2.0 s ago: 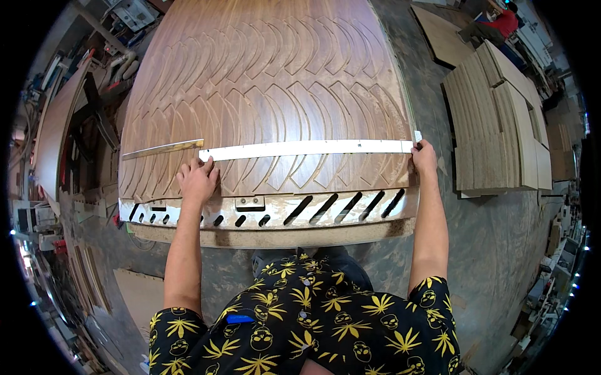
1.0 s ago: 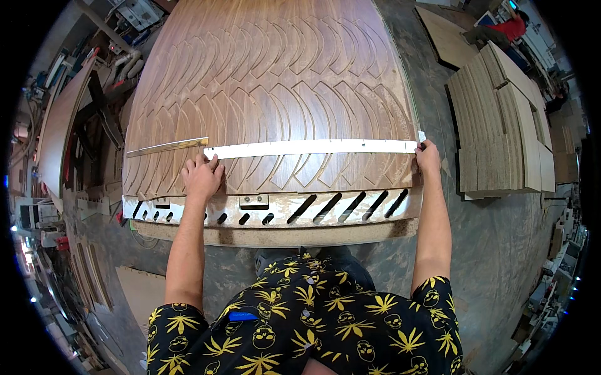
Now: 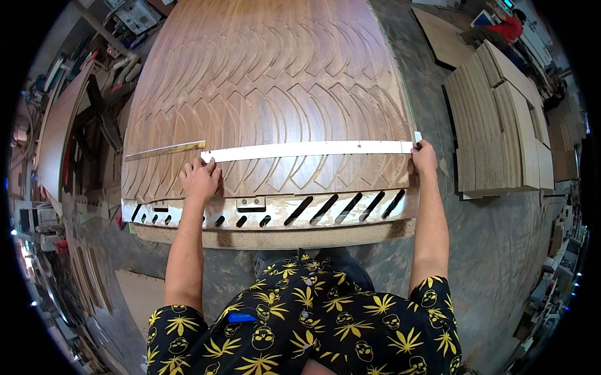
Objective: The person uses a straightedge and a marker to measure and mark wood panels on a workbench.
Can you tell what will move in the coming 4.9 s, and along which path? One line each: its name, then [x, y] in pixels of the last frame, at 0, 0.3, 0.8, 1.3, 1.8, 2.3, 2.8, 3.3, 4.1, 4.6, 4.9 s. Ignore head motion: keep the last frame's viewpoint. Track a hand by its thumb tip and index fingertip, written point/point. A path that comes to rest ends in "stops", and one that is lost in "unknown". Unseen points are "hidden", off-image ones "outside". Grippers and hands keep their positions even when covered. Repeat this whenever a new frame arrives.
black marker: [418, 146] [418, 147] [416, 146] [394, 144] [315, 152] [222, 218] [152, 252] [114, 275] [91, 214] [92, 166] [106, 180]
left hand: [218, 171]/[212, 160] [217, 170]/[213, 160] [218, 168]/[213, 160] [227, 221]/[211, 206] [265, 326]/[256, 324] [241, 303]/[233, 298] [221, 318]/[218, 314] [212, 325]/[214, 322] [113, 252]/[117, 251] [103, 179]/[106, 179] [116, 129]/[119, 128]
right hand: [413, 149]/[417, 146] [412, 149]/[416, 145] [411, 148]/[414, 145] [392, 145]/[395, 130] [310, 157]/[307, 141] [219, 216]/[212, 204] [148, 255]/[144, 249] [107, 277]/[115, 276] [90, 219]/[87, 210] [89, 168]/[88, 157] [105, 175]/[107, 168]

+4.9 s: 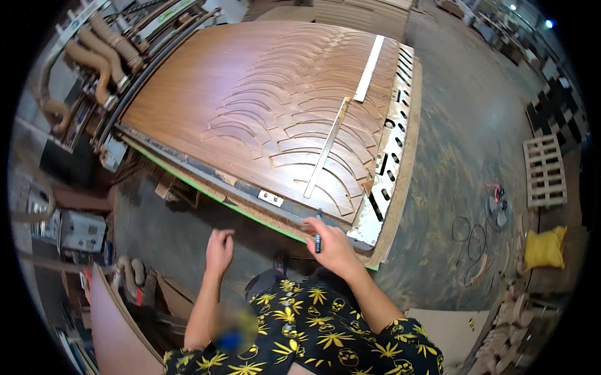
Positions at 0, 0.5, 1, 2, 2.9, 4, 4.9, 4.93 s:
narrow metal straightedge: [329, 145] [329, 145] [341, 152] stops
black marker: [318, 236] [328, 224] [327, 239] [327, 213] stops
left hand: [229, 239]/[230, 234] [316, 138]/[320, 129] [342, 142]/[347, 123] [344, 145]/[352, 127] stops
right hand: [306, 242]/[303, 224] [311, 222]/[330, 209] [316, 232]/[335, 222] [314, 213]/[328, 199] [315, 211]/[325, 197] [317, 207]/[326, 195] stops

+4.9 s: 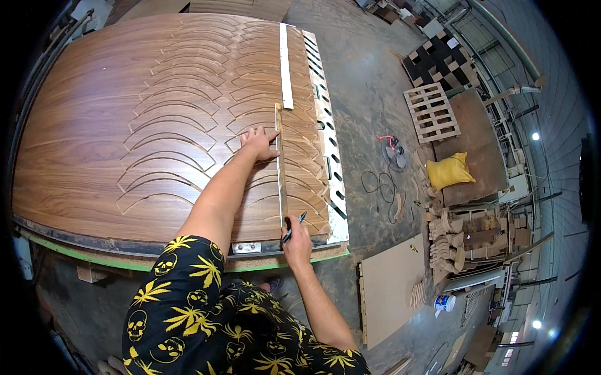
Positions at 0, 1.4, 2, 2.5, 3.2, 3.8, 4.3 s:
black marker: [294, 228] [296, 231] [295, 228] [295, 229] [292, 231] [305, 221] [308, 133]
right hand: [284, 229]/[290, 217] [286, 232]/[291, 220] [283, 230]/[290, 216] [284, 230]/[291, 217] [282, 232]/[288, 217] [295, 220]/[302, 208] [298, 133]/[298, 130]

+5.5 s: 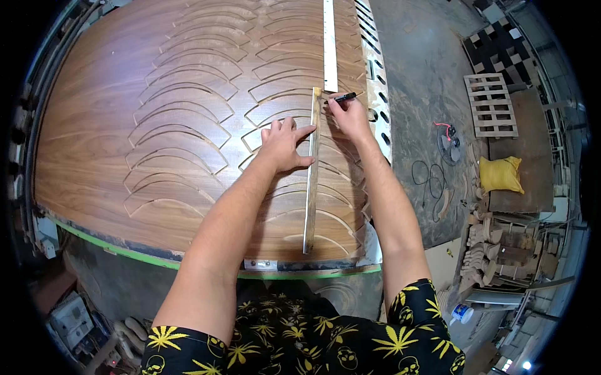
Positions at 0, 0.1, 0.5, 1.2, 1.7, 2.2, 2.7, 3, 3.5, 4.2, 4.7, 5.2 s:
black marker: [342, 98] [344, 98] [336, 97] [335, 97] [333, 97] [332, 97] [331, 95] [331, 95] [330, 95] [337, 96] [332, 94] [337, 103]

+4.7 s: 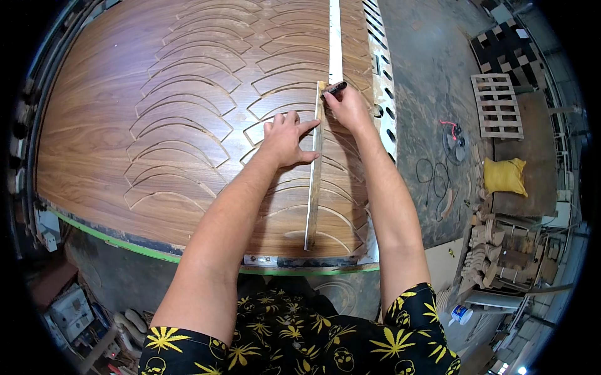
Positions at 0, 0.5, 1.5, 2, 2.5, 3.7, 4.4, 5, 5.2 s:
black marker: [335, 88] [341, 98] [336, 109] [341, 124] [333, 134] [339, 163] [341, 163] [336, 186] [335, 194]
right hand: [326, 95]/[333, 93] [334, 102]/[337, 101] [328, 116]/[333, 115] [333, 128]/[334, 125] [326, 141]/[328, 136] [332, 167]/[334, 162] [332, 169]/[335, 164] [327, 190]/[330, 185] [325, 198]/[327, 192]

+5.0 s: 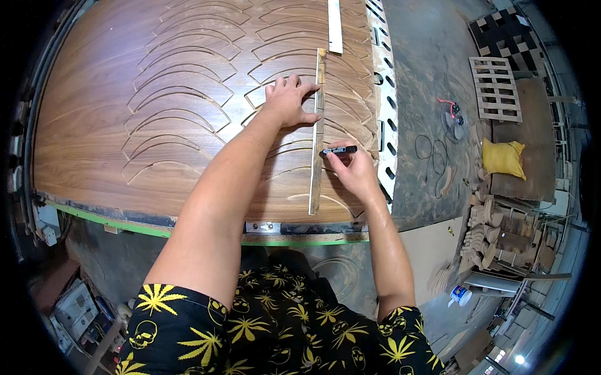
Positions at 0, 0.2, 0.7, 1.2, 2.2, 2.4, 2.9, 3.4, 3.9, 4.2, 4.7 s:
narrow metal straightedge: [319, 128] [319, 128] [319, 128] [319, 128] [319, 128] [318, 128] [319, 126] [322, 125] [319, 127] [318, 125] [288, 159]
black marker: [339, 150] [338, 159] [335, 156] [348, 161] [333, 179] [354, 185] [354, 244] [327, 235] [332, 198] [328, 191] [312, 225]
right hand: [331, 154]/[333, 150] [328, 162]/[330, 157] [325, 160]/[328, 154] [338, 164]/[340, 160] [326, 183]/[329, 179] [345, 187]/[346, 183] [349, 237]/[349, 234] [318, 227]/[333, 219] [313, 198]/[331, 189] [308, 192]/[325, 182] [293, 221]/[312, 211]

